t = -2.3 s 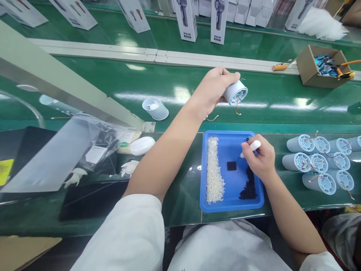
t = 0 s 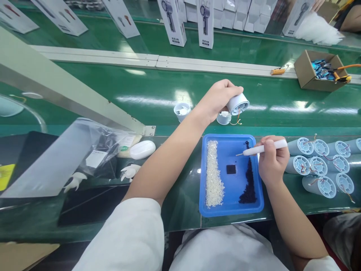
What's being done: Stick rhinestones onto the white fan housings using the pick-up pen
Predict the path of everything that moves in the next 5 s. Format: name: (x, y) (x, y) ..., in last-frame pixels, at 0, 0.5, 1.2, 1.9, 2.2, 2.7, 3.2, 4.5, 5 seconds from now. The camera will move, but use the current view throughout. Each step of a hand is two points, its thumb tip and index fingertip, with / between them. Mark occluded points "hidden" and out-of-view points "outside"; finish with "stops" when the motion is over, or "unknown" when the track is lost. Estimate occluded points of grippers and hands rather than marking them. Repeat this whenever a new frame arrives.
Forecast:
white pick-up pen: (264, 148) (270, 143) (246, 152) (272, 135) (266, 136) (260, 137) (279, 143) (246, 147) (235, 150)
white fan housing: (238, 103) (238, 104) (238, 102) (245, 110) (248, 111) (254, 110) hidden (282, 113) (282, 113)
white fan housing: (224, 117) (224, 117) (224, 117) (224, 117) (224, 117) (224, 117) (224, 117) (238, 115) (230, 100)
left hand: (243, 89)/(234, 90) (242, 88)/(234, 92) (241, 86)/(233, 91) (252, 92)/(242, 100) (256, 99)/(246, 105) (258, 99)/(249, 106) (249, 123)/(251, 111) (236, 122)/(246, 114) (234, 109)/(242, 96)
right hand: (267, 140)/(263, 146) (276, 136)/(270, 142) (237, 151)/(242, 159) (272, 137)/(272, 133) (261, 137)/(259, 134) (258, 144)/(243, 139) (270, 140)/(275, 141) (236, 145)/(240, 149) (231, 150)/(232, 150)

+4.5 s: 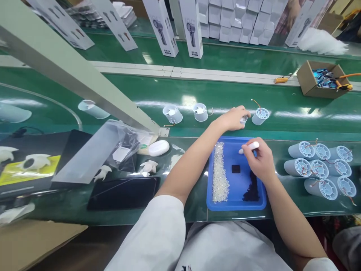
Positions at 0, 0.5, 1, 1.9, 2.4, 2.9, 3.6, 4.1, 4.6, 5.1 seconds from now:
white pick-up pen: (249, 148) (240, 150) (266, 145) (258, 147) (279, 137) (275, 136) (264, 132) (244, 147) (241, 152) (266, 143)
white fan housing: (243, 119) (242, 107) (248, 101) (252, 90) (256, 106) (261, 110) (247, 87) (245, 97) (242, 110) (242, 110)
white fan housing: (200, 112) (200, 112) (200, 112) (200, 112) (200, 112) (200, 112) (200, 112) (245, 116) (246, 86) (201, 109)
left hand: (241, 126)/(250, 119) (239, 114)/(246, 103) (247, 104)/(252, 93) (251, 81)/(239, 75) (258, 91)/(257, 99) (267, 101)/(261, 106) (254, 96)/(245, 87) (237, 122)/(243, 115) (245, 94)/(242, 91) (202, 106)/(204, 102)
right hand: (241, 146)/(244, 150) (236, 150)/(237, 150) (262, 139)/(264, 147) (251, 144)/(255, 150) (278, 140)/(278, 136) (270, 137)/(267, 132) (264, 137)/(256, 136) (241, 147)/(241, 147) (237, 147)/(239, 151) (263, 137)/(264, 144)

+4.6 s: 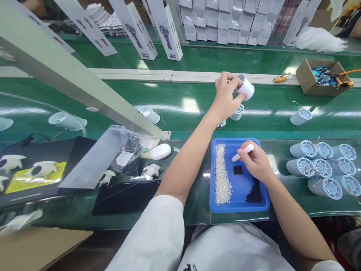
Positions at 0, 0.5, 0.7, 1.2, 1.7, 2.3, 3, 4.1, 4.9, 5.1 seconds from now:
white pick-up pen: (243, 153) (267, 143) (268, 142) (263, 144) (260, 146) (260, 147) (285, 136) (271, 152) (278, 158) (280, 148)
white fan housing: (245, 87) (201, 111) (212, 111) (239, 111) stops
white fan housing: (222, 123) (222, 123) (222, 123) (235, 116) (243, 110) (249, 95) (307, 97) hidden hidden hidden
left hand: (244, 95)/(241, 92) (202, 109)/(203, 104) (216, 105)/(214, 104) (234, 124)/(239, 115) (243, 116)/(247, 106) (246, 87)/(245, 87) (267, 103)/(264, 104) (285, 87)/(256, 121) (333, 96)/(281, 130) (328, 100)/(286, 118)
right hand: (238, 148)/(241, 153) (263, 137)/(265, 144) (263, 137)/(265, 144) (258, 139)/(261, 146) (254, 141)/(257, 148) (252, 145)/(255, 151) (284, 138)/(281, 132) (277, 151)/(256, 153) (280, 159)/(267, 169) (285, 151)/(267, 157)

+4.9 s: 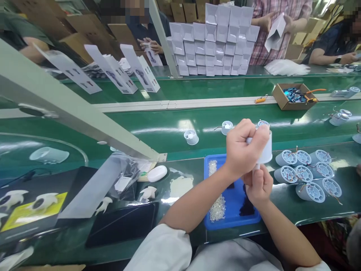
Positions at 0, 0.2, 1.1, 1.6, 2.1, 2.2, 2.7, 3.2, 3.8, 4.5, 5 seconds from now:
white pick-up pen: (257, 169) (257, 160) (256, 146) (253, 155) (230, 157) (230, 157) (245, 154) (247, 156) (237, 167) (257, 149) (251, 150)
white fan housing: (227, 128) (227, 128) (227, 128) (240, 120) (221, 125) (217, 126) (189, 134) stops
white fan housing: (263, 147) (257, 138) (235, 130) (232, 133) stops
white fan housing: (191, 137) (191, 137) (191, 137) (191, 137) (191, 137) (191, 137) (207, 130) (201, 120) (216, 120) (235, 127) (236, 127)
left hand: (272, 122)/(248, 147) (273, 124)/(254, 136) (233, 137)/(225, 127) (238, 123)/(237, 122) (194, 138)/(190, 132) (199, 138)/(196, 129) (218, 137)/(222, 129) (218, 123)/(215, 114) (219, 111)/(220, 116) (237, 124)/(233, 127) (238, 124)/(231, 129)
right hand: (257, 169)/(250, 179) (260, 162)/(250, 168) (255, 148)/(246, 151) (249, 156)/(253, 154) (228, 156)/(227, 157) (228, 156)/(227, 157) (239, 152)/(242, 156) (242, 153)/(246, 159) (233, 169)/(233, 169) (258, 153)/(255, 146) (248, 156)/(244, 149)

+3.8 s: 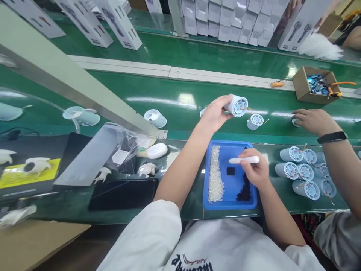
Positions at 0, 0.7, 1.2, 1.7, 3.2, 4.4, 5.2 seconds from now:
white pick-up pen: (244, 160) (268, 144) (261, 144) hidden (234, 156) (259, 152) (259, 154)
white fan housing: (204, 113) (204, 113) (204, 113) (204, 113) (232, 99) (208, 88) (240, 112)
white fan housing: (237, 106) (254, 118) (256, 119) (261, 133) (227, 119) stops
left hand: (234, 93)/(233, 99) (252, 112)/(247, 115) (254, 113)/(246, 117) (257, 106)/(246, 126) (238, 102)/(228, 102) (211, 79)/(203, 86) (245, 104)/(241, 106)
right hand: (240, 160)/(240, 161) (269, 148)/(267, 140) (258, 150)/(254, 141) unknown

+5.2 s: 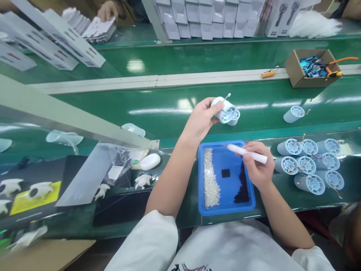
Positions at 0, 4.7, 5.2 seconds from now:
white pick-up pen: (247, 154) (236, 151) (235, 151)
right hand: (243, 155)/(245, 155) (223, 151)/(231, 153) (227, 148)/(231, 149)

